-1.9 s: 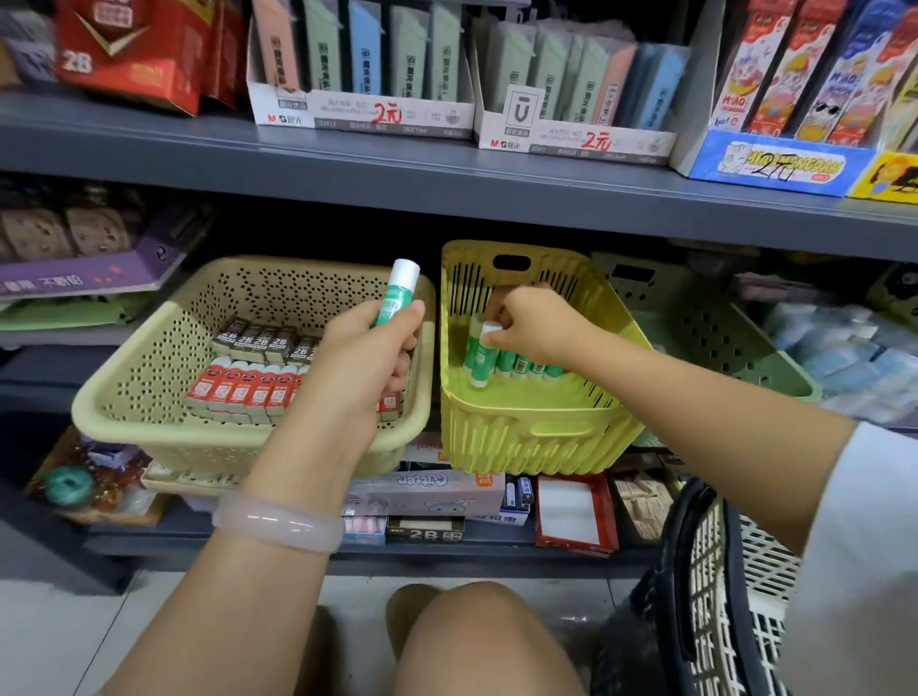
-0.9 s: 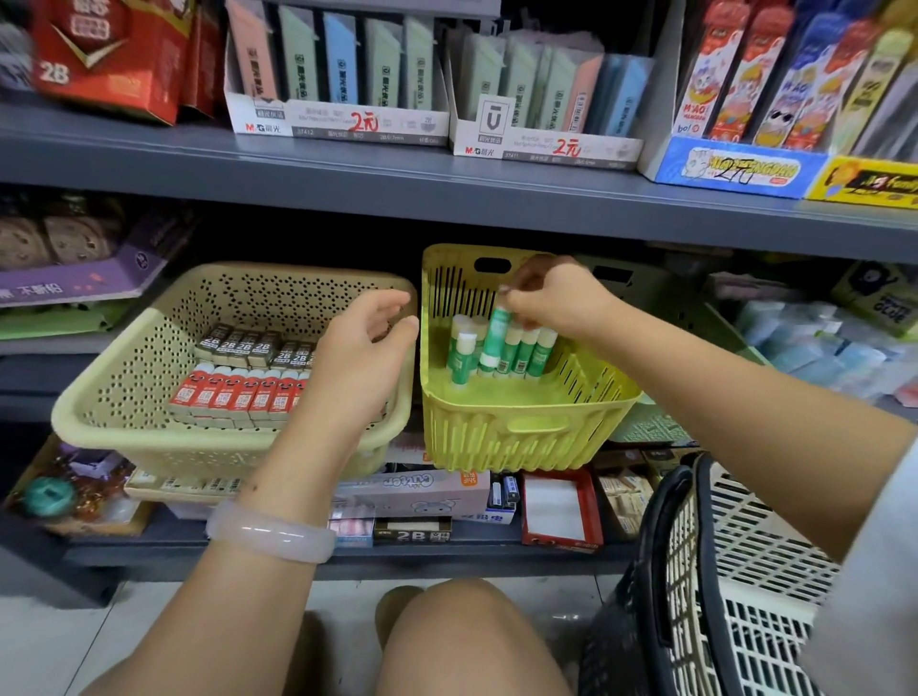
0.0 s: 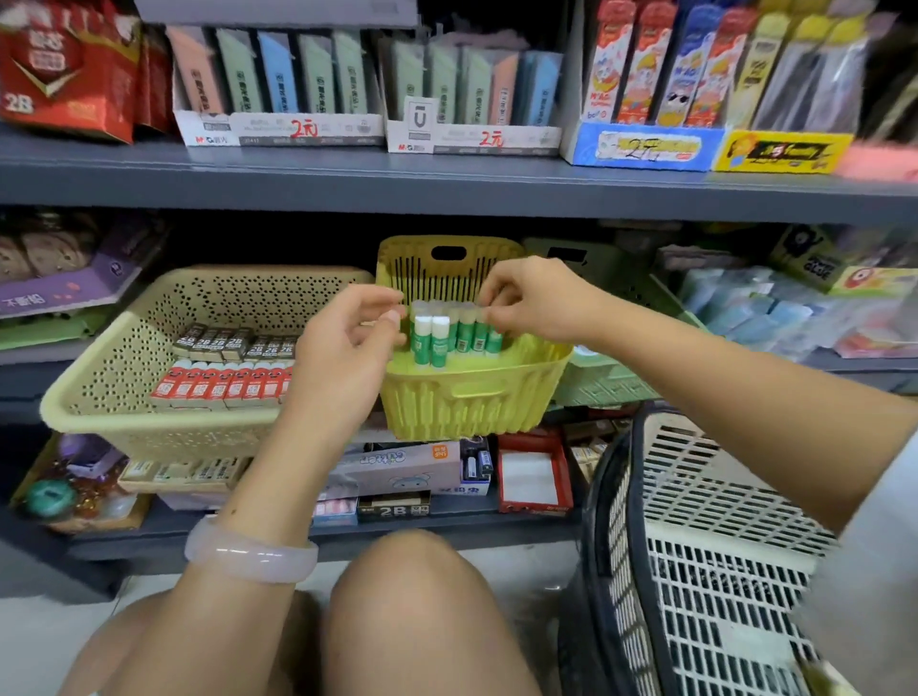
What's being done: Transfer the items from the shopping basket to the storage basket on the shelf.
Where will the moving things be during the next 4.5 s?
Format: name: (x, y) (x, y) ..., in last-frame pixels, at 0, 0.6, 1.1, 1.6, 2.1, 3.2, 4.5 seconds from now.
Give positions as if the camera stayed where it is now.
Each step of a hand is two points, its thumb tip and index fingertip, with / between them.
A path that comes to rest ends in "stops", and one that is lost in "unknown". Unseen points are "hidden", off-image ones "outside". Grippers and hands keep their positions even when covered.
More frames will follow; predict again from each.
small white-capped block: hidden outside (854, 642) (818, 577) (777, 503) (638, 292) (555, 339)
small yellow-capped block: hidden outside (869, 672) (837, 608) (799, 532) (662, 340) (657, 358)
small yellow-capped block: hidden outside outside (893, 664) (799, 550) (665, 362) (670, 378)
small yellow-capped block: hidden outside outside outside outside (661, 390) (690, 396)
left hand: (390, 306)/(410, 291) (721, 580)/(720, 573) (644, 509)/(639, 503) (646, 506)/(644, 496) (683, 465)/(697, 470) (611, 304)/(642, 335) (603, 334)/(628, 357)
right hand: (475, 310)/(479, 307) (781, 598)/(763, 581) outside/(748, 658) outside/(735, 639) (735, 577)/(719, 465) (629, 273)/(608, 281) (561, 332)/(559, 340)

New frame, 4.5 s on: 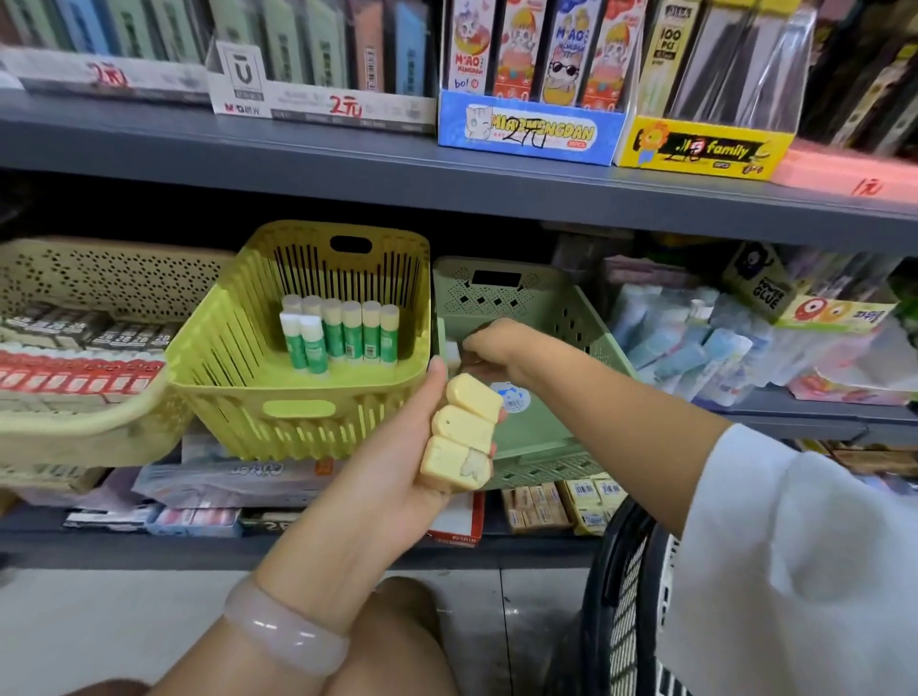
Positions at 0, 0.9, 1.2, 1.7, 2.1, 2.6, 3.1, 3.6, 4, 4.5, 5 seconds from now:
small yellow-capped block: (473, 397) (459, 374) (450, 372) stops
small yellow-capped block: (463, 429) (449, 430) (456, 419) (465, 418) (506, 350) (469, 373) stops
small yellow-capped block: (455, 464) (431, 471) (439, 463) (458, 463) (446, 450) (452, 454) (471, 398) (498, 345) (490, 371) stops
left hand: (450, 356)/(489, 386) (454, 386)/(474, 399) (455, 387)/(482, 403) (439, 370)/(473, 381) (430, 370)/(468, 394) (443, 380)/(472, 399) (466, 377)/(500, 390) (477, 385)/(484, 379) (454, 391)/(476, 385) (696, 531)/(732, 551) (694, 597)/(696, 599)
right hand: (466, 345)/(459, 355) (447, 370)/(463, 381) (473, 339)/(472, 357) (463, 427)/(430, 402) (513, 337)/(510, 353) (485, 340)/(472, 355) (486, 391)/(460, 372) (506, 328)/(501, 329) (495, 358)/(494, 371) (723, 470)/(693, 473) outside

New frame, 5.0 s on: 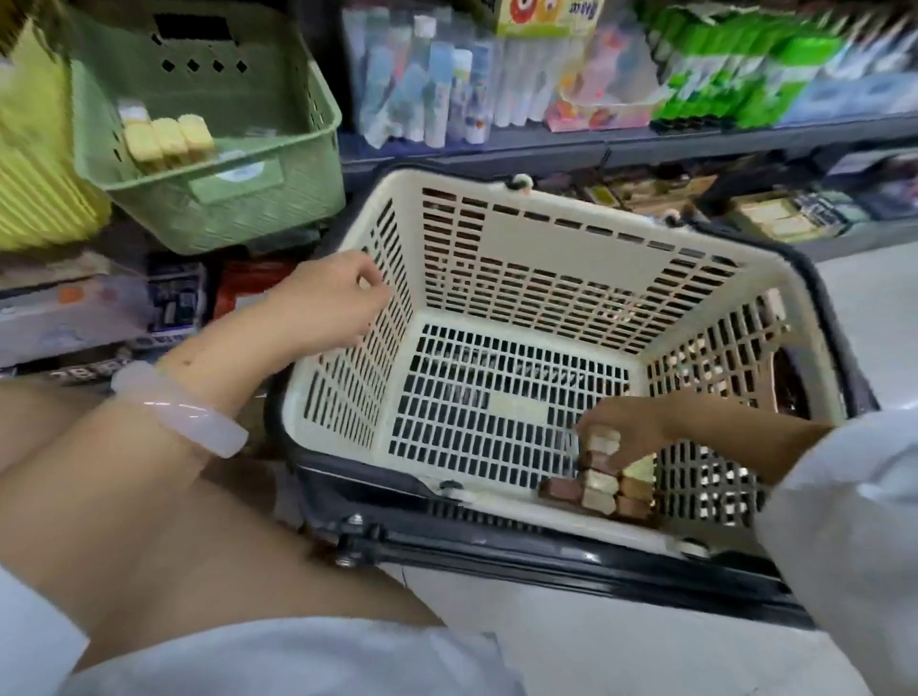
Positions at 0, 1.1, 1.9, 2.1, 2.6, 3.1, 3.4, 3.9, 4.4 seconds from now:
small beige-capped block: (602, 438) (334, 189) outside outside outside (30, 51) (164, 32) (168, 109) (44, 57)
small beige-capped block: (601, 448) (328, 208) outside outside outside outside outside outside outside
small reddish-brown block: (600, 462) (323, 239) outside outside outside outside outside outside outside
small tan-capped block: (600, 482) (262, 251) hidden hidden hidden hidden hidden outside hidden
left hand: (389, 281)/(394, 285) (349, 213)/(401, 244) outside/(62, 94) outside/(50, 98) outside/(105, 140) (18, 78)/(81, 116) outside/(72, 112) outside/(93, 121) outside/(99, 117)
right hand: (597, 466)/(572, 427) (368, 335)/(333, 187) (49, 65)/(42, 59) (61, 71)/(19, 2) (50, 59)/outside (81, 80)/(74, 55) (171, 22)/(171, 22) (161, 82)/(173, 111) outside/(8, 85)

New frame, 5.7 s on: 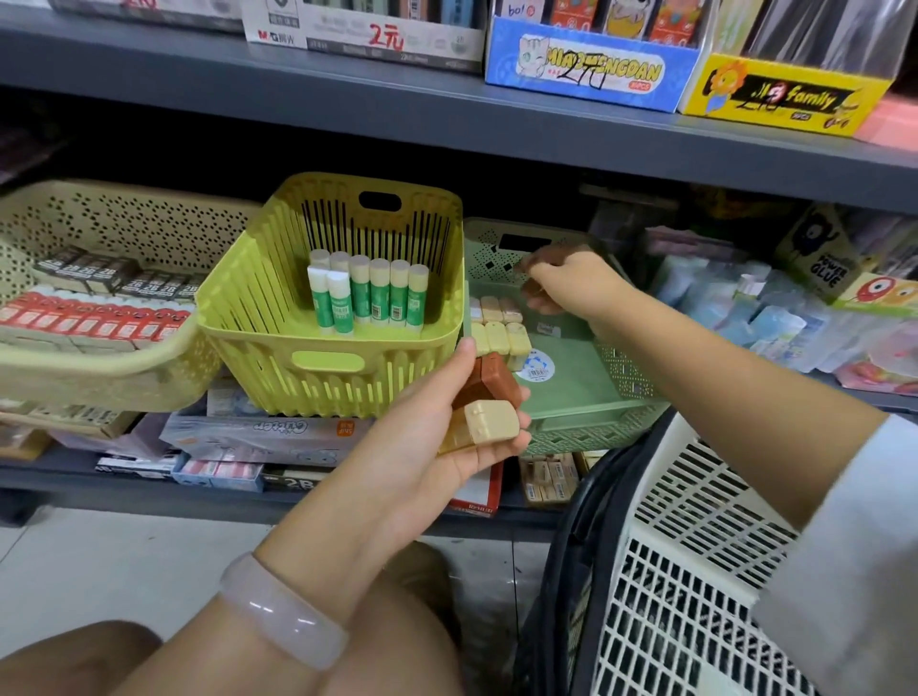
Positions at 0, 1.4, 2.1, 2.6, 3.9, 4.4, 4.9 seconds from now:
small tan-capped block: (480, 425) (453, 440) (481, 430) (546, 286) (525, 311) stops
left hand: (481, 341)/(517, 374) (454, 365)/(484, 402) (429, 329)/(461, 353) (452, 373)/(485, 361) (716, 616)/(729, 631) (696, 613)/(686, 605) (727, 598)/(729, 601)
right hand: (529, 264)/(519, 278) (481, 368)/(489, 353) (461, 393)/(474, 412) (554, 284)/(557, 286) outside outside outside/(776, 609)

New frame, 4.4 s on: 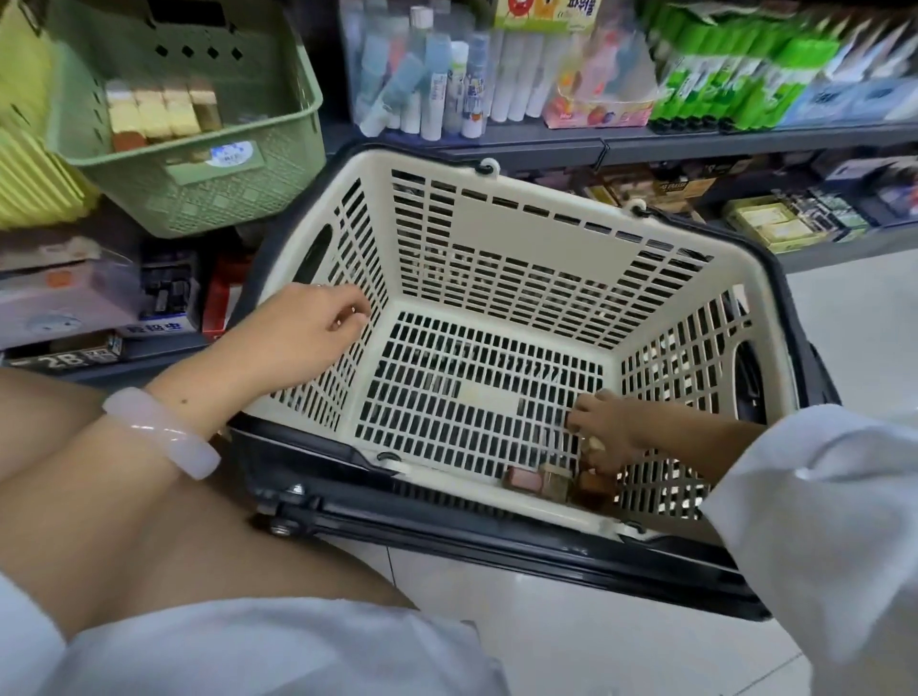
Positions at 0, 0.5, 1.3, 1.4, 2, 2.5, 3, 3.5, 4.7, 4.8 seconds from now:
small yellow-capped block: hidden (487, 310) (73, 69) (90, 52) (224, 111) (243, 133) (206, 121) stops
small yellow-capped block: hidden (483, 323) (67, 110) (51, 98) (21, 98) (24, 99) (26, 102) (15, 96) (231, 111) (231, 111)
small yellow-capped block: hidden (485, 337) (118, 171) (103, 158) (78, 159) (82, 159) (85, 159) (76, 154) (55, 117) (61, 119)
small brown block with orange cap: (595, 481) (478, 351) (26, 184) (7, 169) outside outside (8, 173) (2, 172) outside (3, 155)
left hand: (365, 307)/(371, 310) (371, 280)/(386, 287) (32, 89)/(109, 127) outside/(93, 121) outside/(73, 130) outside/(76, 129) outside/(69, 131) outside/(60, 122) outside/(47, 104) outside/(55, 105)
right hand: (589, 462)/(561, 423) (467, 372)/(460, 301) (71, 82)/(36, 48) (92, 34)/(75, 27) (214, 86)/(224, 100) (247, 119)/(217, 122) (217, 125)/(210, 110) (199, 130)/(202, 102) (222, 93)/(246, 116) (236, 96)/(249, 122)

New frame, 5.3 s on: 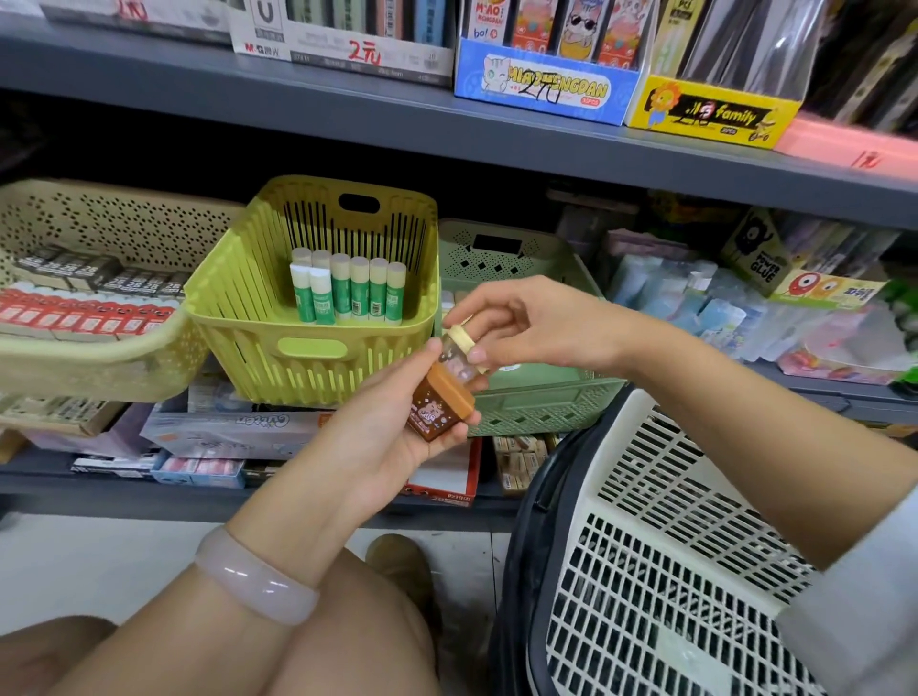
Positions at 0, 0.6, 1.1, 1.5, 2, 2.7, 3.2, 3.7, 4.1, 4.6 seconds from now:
small yellow-capped block: (459, 350) (542, 324) hidden hidden hidden (566, 344) stops
small brown block with orange cap: (439, 400) (448, 388) (445, 380) (497, 347) (477, 356) stops
small cream-capped block: hidden hidden hidden hidden hidden outside outside outside (627, 691) outside
left hand: (445, 336)/(469, 351) (454, 362)/(459, 360) (437, 338)/(459, 341) (424, 369)/(444, 370) (454, 387)/(478, 394) (692, 645)/(706, 655) (679, 651)/(672, 647) (677, 650)/(668, 646) (671, 644)/(666, 646) (667, 639)/(660, 639)
right hand: (466, 362)/(443, 333) (531, 311)/(548, 314) (454, 383)/(426, 353) (489, 336)/(507, 347) (531, 323)/(537, 339) outside outside outside outside/(595, 638) outside/(594, 695)

